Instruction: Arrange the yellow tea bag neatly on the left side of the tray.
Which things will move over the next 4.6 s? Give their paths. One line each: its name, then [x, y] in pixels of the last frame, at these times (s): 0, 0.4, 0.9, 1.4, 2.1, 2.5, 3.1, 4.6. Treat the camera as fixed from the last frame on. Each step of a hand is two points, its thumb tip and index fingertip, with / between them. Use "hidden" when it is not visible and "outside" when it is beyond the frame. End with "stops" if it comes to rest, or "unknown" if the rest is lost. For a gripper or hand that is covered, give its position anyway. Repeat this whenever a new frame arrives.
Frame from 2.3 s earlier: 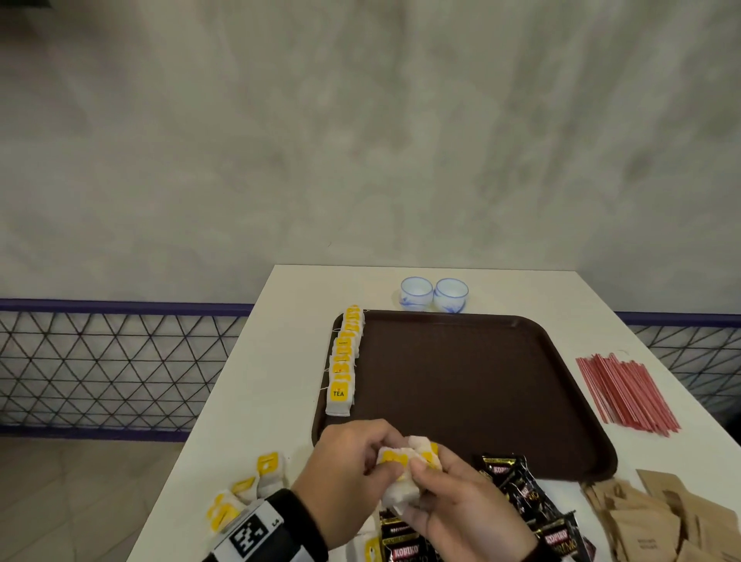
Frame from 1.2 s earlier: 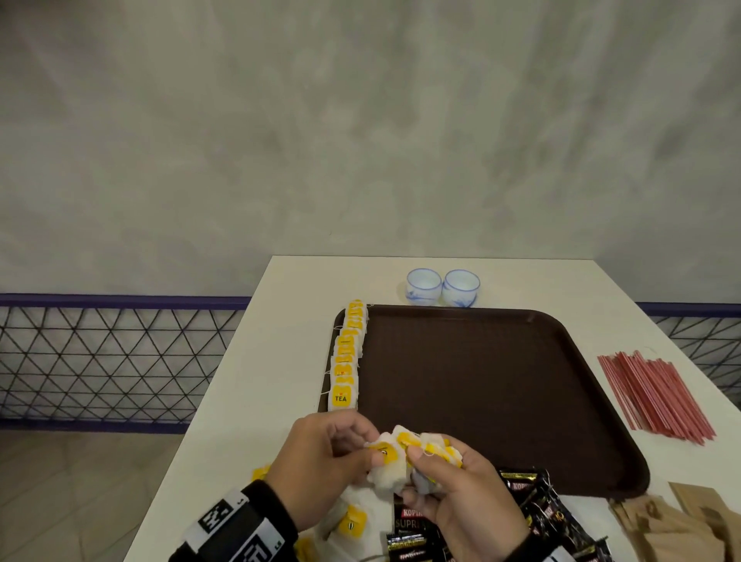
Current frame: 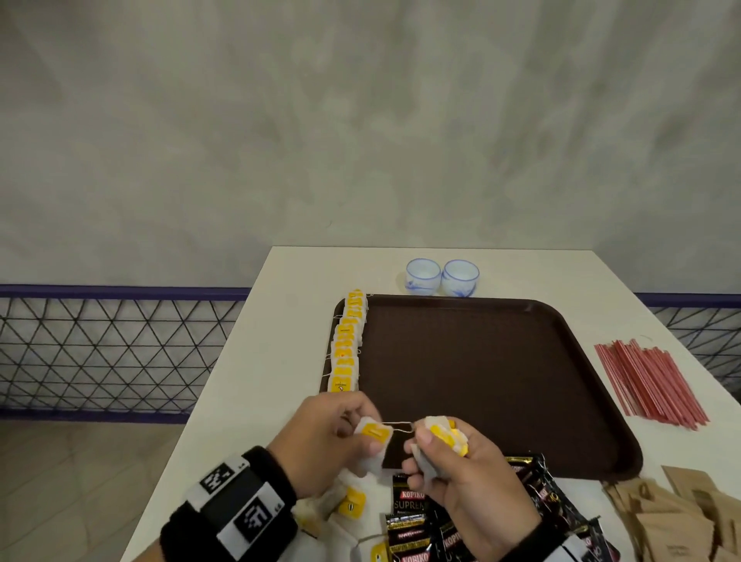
yellow-tagged tea bag: [373, 442] [338, 413] [340, 409] [342, 413] hidden hidden hidden hidden
yellow-tagged tea bag: hidden hidden hidden hidden [396, 461] [352, 456] [336, 424] [335, 411]
yellow-tagged tea bag: [442, 442] [462, 452] [440, 450] [437, 461] [421, 461] [437, 462] [445, 467] [429, 450]
left hand: [377, 444]/[379, 434] [345, 411]/[341, 399] [350, 408]/[350, 392] [333, 422]/[337, 411] [422, 471]/[419, 437] [371, 453]/[364, 430] [357, 411]/[351, 401] [440, 499]/[424, 444]
right hand: [412, 430]/[407, 429] [436, 434]/[428, 434] [443, 431]/[410, 424] [438, 449]/[404, 436] [424, 444]/[381, 443] [424, 454]/[407, 447] [431, 460]/[414, 453] [413, 460]/[385, 443]

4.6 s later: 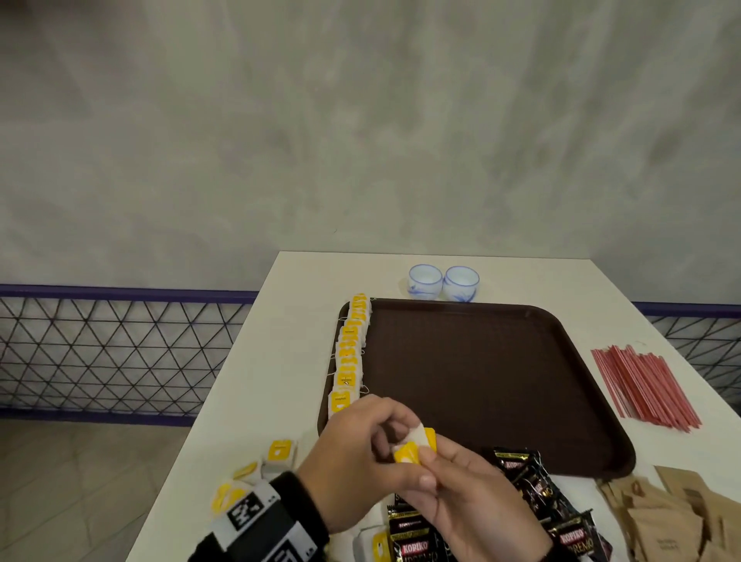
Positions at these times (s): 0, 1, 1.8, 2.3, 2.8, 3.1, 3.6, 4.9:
yellow-tagged tea bag: [409, 451] [349, 411] [342, 421] [342, 421] [342, 421] hidden hidden hidden
yellow-tagged tea bag: [428, 440] [457, 447] [418, 450] [398, 485] [387, 495] [379, 477] [347, 429] [342, 422]
left hand: [438, 484]/[424, 434] [341, 406]/[339, 399] [410, 439]/[406, 429] [400, 489]/[393, 481] [389, 463]/[393, 470] [385, 488]/[381, 448] [349, 426]/[350, 420] [345, 422]/[326, 391]
right hand: [414, 450]/[388, 434] [452, 440]/[437, 440] [417, 455]/[399, 444] [401, 511]/[393, 473] [388, 511]/[395, 476] [384, 500]/[395, 477] [395, 491]/[399, 474] [400, 499]/[401, 487]

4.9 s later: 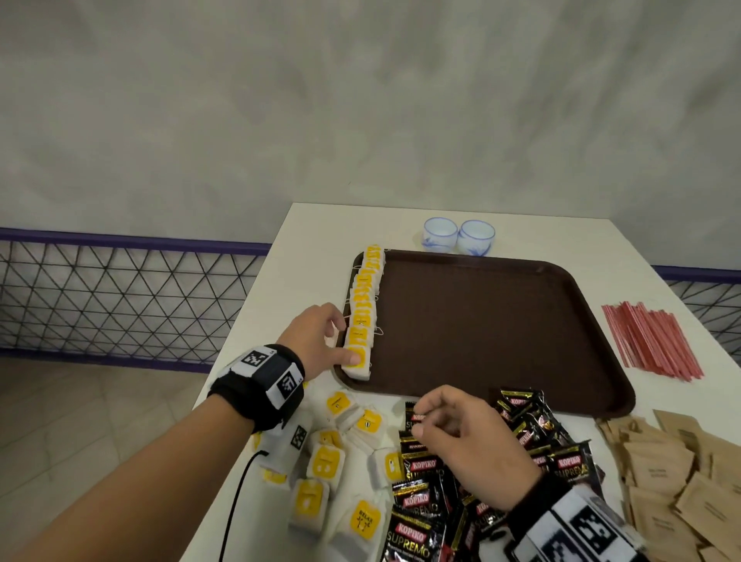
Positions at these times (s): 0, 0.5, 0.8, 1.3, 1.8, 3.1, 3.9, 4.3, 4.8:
yellow-tagged tea bag: [388, 467] [388, 467] [361, 429] [414, 391] [448, 399] [392, 255] [391, 248] stops
yellow-tagged tea bag: [325, 463] [325, 463] [325, 463] [319, 479] [323, 472] [342, 319] [385, 286] [387, 285] [396, 258]
yellow-tagged tea bag: hidden hidden hidden hidden hidden hidden hidden [369, 260] [354, 270]
left hand: [360, 360]/[342, 331] [285, 497]/[275, 461] [319, 514]/[302, 473] [337, 502]/[334, 476] [344, 500]/[337, 484] [355, 321]/[352, 314] [401, 284]/[403, 281] [391, 272]/[390, 269] [356, 275]/[360, 268]
right hand: [413, 423]/[414, 412] [378, 445]/[365, 424] [354, 444]/[352, 420] [396, 400]/[407, 403] [434, 391]/[426, 394] [394, 251]/[401, 250] [393, 302]/[379, 277] [391, 276]/[375, 272] [399, 262]/[403, 255]

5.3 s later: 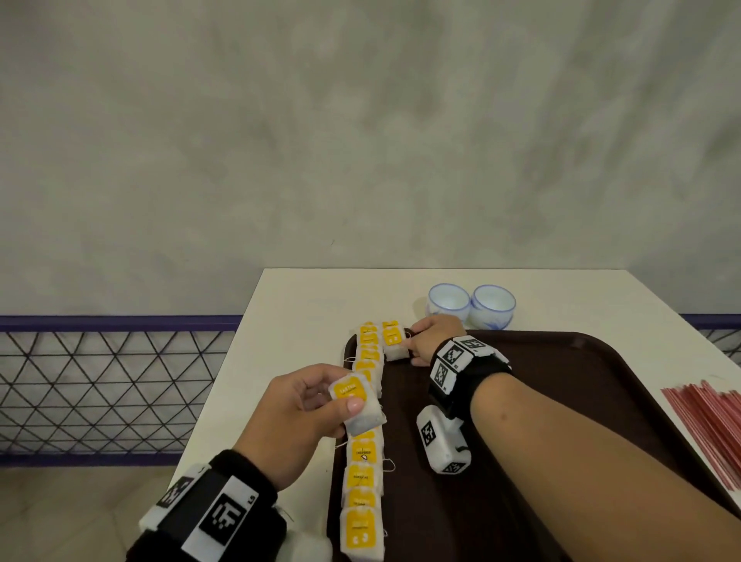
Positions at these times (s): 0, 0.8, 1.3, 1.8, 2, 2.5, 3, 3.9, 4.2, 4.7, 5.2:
yellow-tagged tea bag: [357, 401] [407, 349] [394, 348] stops
yellow-tagged tea bag: hidden hidden outside outside outside outside outside [420, 427] [403, 362] [395, 363] [423, 377]
yellow-tagged tea bag: hidden hidden outside outside outside outside [440, 513] [456, 470] [420, 384] [413, 373] [426, 424]
yellow-tagged tea bag: outside outside outside outside outside outside outside [469, 422] [475, 420] [485, 418] [495, 415]
left hand: [364, 397]/[362, 384] [345, 445]/[335, 425] outside/[296, 555] outside outside outside outside [429, 419]/[406, 414] [350, 436]/[341, 423] [354, 440]/[348, 429] [421, 422]/[414, 434]
right hand: [408, 343]/[407, 334] [403, 360]/[416, 358] [403, 359]/[421, 341] outside outside outside [461, 529]/[442, 546] [425, 431]/[435, 444] [409, 365]/[420, 368] [399, 348]/[412, 358] [454, 416]/[446, 421]

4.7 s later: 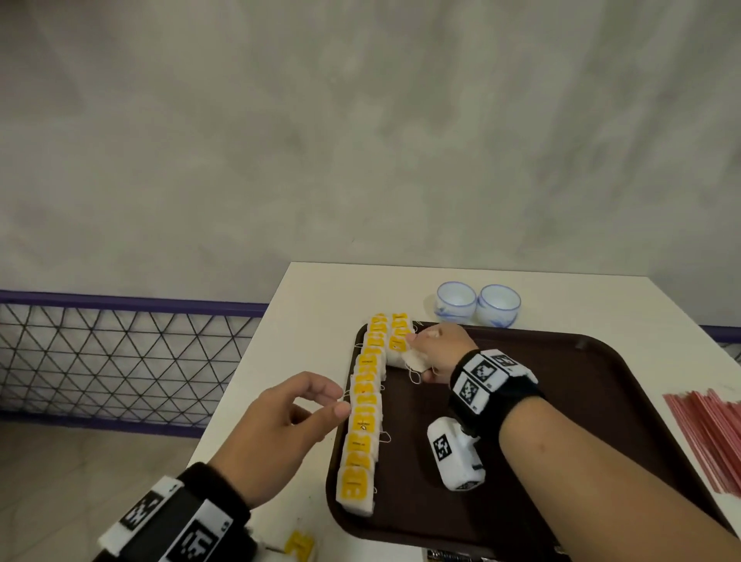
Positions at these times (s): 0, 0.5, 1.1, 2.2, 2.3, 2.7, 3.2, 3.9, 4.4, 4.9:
yellow-tagged tea bag: [416, 360] [415, 399] [431, 399] [403, 365] [403, 365] [403, 365] [403, 365] hidden hidden hidden
yellow-tagged tea bag: [471, 399] [480, 397] [464, 389] [435, 442] [447, 484] [437, 502] [414, 432] [399, 369] stops
left hand: [349, 402]/[345, 394] [410, 395]/[403, 405] [427, 395]/[415, 393] [416, 433]/[414, 376] [443, 469]/[439, 398] [442, 494]/[439, 499] [399, 466]/[397, 471] [274, 515]/[267, 507] outside/[260, 543] outside
right hand: [404, 336]/[414, 346] [438, 392]/[431, 396] [427, 384]/[422, 394] [409, 381]/[367, 384] [417, 408]/[371, 411] [463, 495]/[429, 453] [438, 437]/[421, 439] [401, 366]/[390, 357] [367, 432]/[358, 397] outside/[273, 559]

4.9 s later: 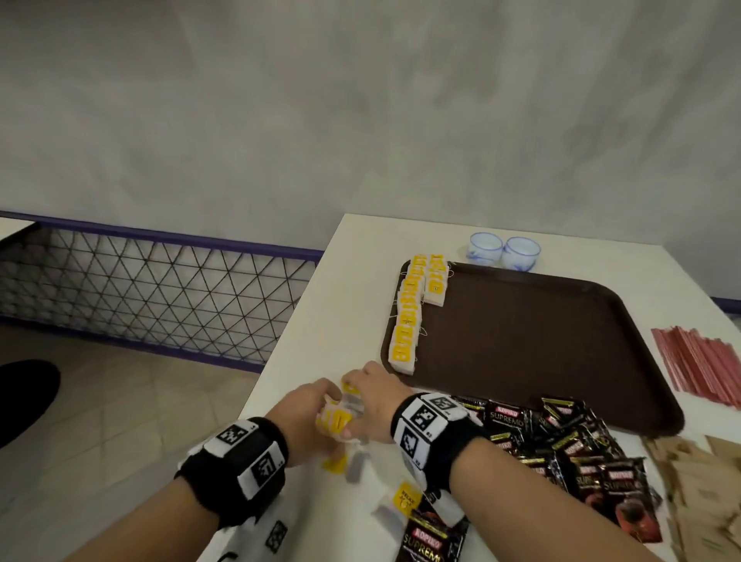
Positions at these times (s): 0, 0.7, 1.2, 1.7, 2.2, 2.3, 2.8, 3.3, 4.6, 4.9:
bunch of yellow-tagged tea bags: [337, 418] [352, 392] [425, 359] [460, 351] [466, 345] [476, 352] [511, 360] [529, 370] [496, 327] [480, 329]
yellow-tagged tea bag: hidden hidden hidden [442, 331] [432, 287] [434, 292] [442, 284] [437, 290] [453, 272] [453, 272]
left hand: [340, 444]/[340, 402] [342, 385]/[346, 373] [402, 328]/[403, 322] [445, 323]/[451, 319] [422, 276]/[436, 274] [430, 276]/[439, 272] [443, 285]/[449, 265] [434, 288]/[442, 287] [488, 338]/[486, 317] [462, 319]/[464, 310]
right hand: [342, 437]/[345, 387] [346, 386]/[358, 379] [425, 353]/[414, 339] [462, 355]/[441, 325] [478, 364]/[452, 333] [489, 370]/[463, 341] [534, 384]/[497, 354] [556, 393]/[514, 369] [494, 330]/[494, 311] [485, 343]/[485, 323]

